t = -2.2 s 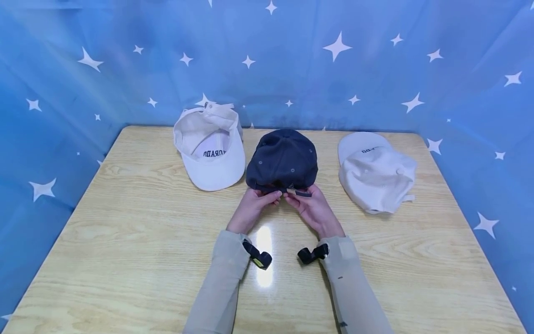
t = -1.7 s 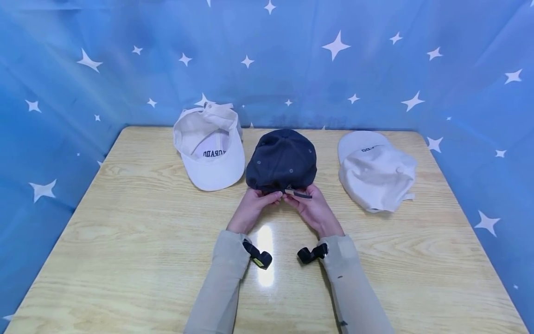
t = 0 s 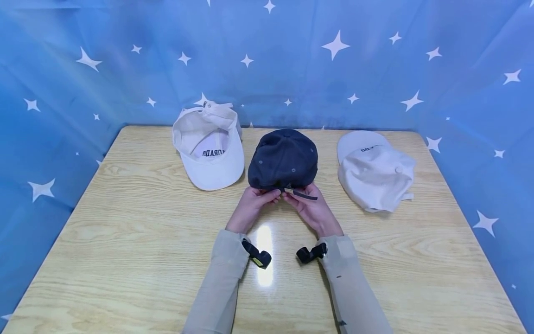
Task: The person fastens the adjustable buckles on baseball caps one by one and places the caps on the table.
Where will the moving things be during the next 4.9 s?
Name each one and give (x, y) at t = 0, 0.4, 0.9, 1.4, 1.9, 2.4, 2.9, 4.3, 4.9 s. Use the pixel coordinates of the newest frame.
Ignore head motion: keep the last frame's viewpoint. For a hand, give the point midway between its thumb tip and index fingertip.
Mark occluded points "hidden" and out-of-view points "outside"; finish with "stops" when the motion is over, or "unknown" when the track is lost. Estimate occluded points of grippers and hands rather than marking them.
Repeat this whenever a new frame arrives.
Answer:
right hand: (298, 186) (298, 188) (302, 188) (300, 189) (296, 186) (292, 186) (291, 187) (287, 192) (287, 192)

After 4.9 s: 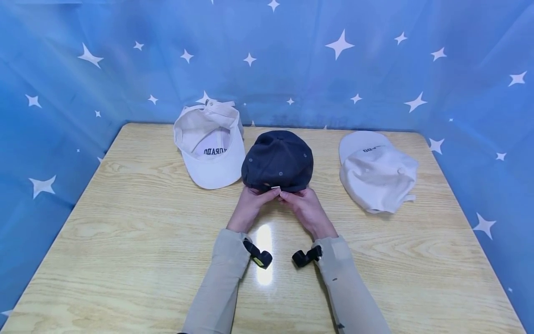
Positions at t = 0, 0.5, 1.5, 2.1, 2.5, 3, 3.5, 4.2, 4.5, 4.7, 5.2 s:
navy baseball cap: (277, 161) (279, 161) (283, 160) (285, 167) (294, 172) (289, 170) (276, 167) (251, 164) (247, 163) stops
left hand: (284, 183) (284, 182) (260, 167) (261, 167) (260, 167) (263, 166) (254, 163) (231, 162) (226, 162) (221, 164) (201, 171)
right hand: (288, 192) (290, 190) (313, 172) (320, 171) (330, 170) (325, 167) (310, 159) (287, 156) (283, 157) (284, 156) (295, 159)

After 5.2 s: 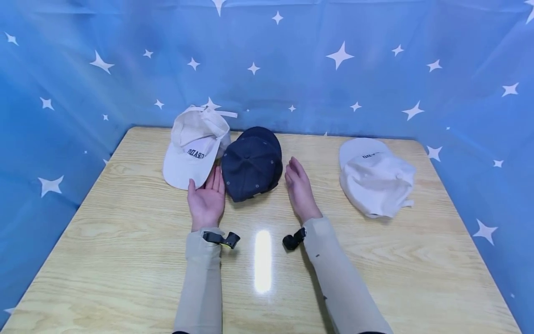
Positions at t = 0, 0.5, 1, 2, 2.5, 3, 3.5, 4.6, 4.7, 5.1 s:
white baseball cap with black lettering: (196, 147) (176, 145) (158, 139) (268, 145) (300, 148) (307, 154) (317, 179) (304, 184) (303, 183) (305, 174)
left hand: (205, 174) (217, 171) (222, 171) (300, 201) (297, 197) (289, 185) (289, 183) (273, 184) (272, 186) (269, 178)
right hand: (297, 163) (305, 178) (300, 179) (305, 181) (327, 178) (340, 179) (348, 179) unknown

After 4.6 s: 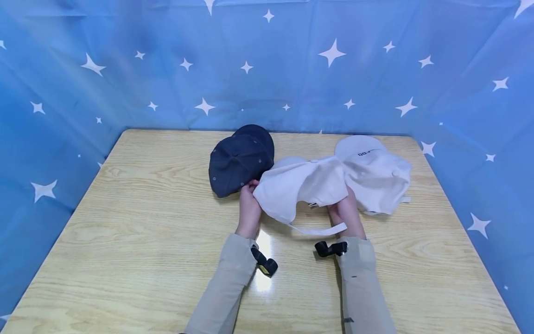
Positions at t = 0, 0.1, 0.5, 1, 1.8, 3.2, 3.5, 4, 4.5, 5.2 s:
white baseball cap with black lettering: (299, 183) (298, 182) (300, 173) (303, 181) (298, 174) (292, 166) (291, 165) (293, 159) stops
left hand: (268, 183) (267, 185) (264, 177) (278, 182) (286, 185) (291, 193) (283, 189) (288, 205) (309, 235) (303, 225)

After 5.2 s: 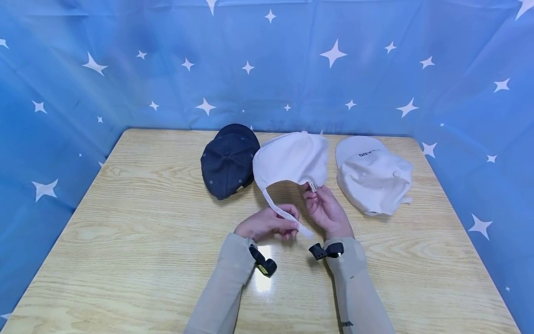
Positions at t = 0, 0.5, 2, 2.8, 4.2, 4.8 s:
left hand: (304, 226) (293, 201) (290, 194) stops
right hand: (318, 185) (314, 188) (305, 192) stops

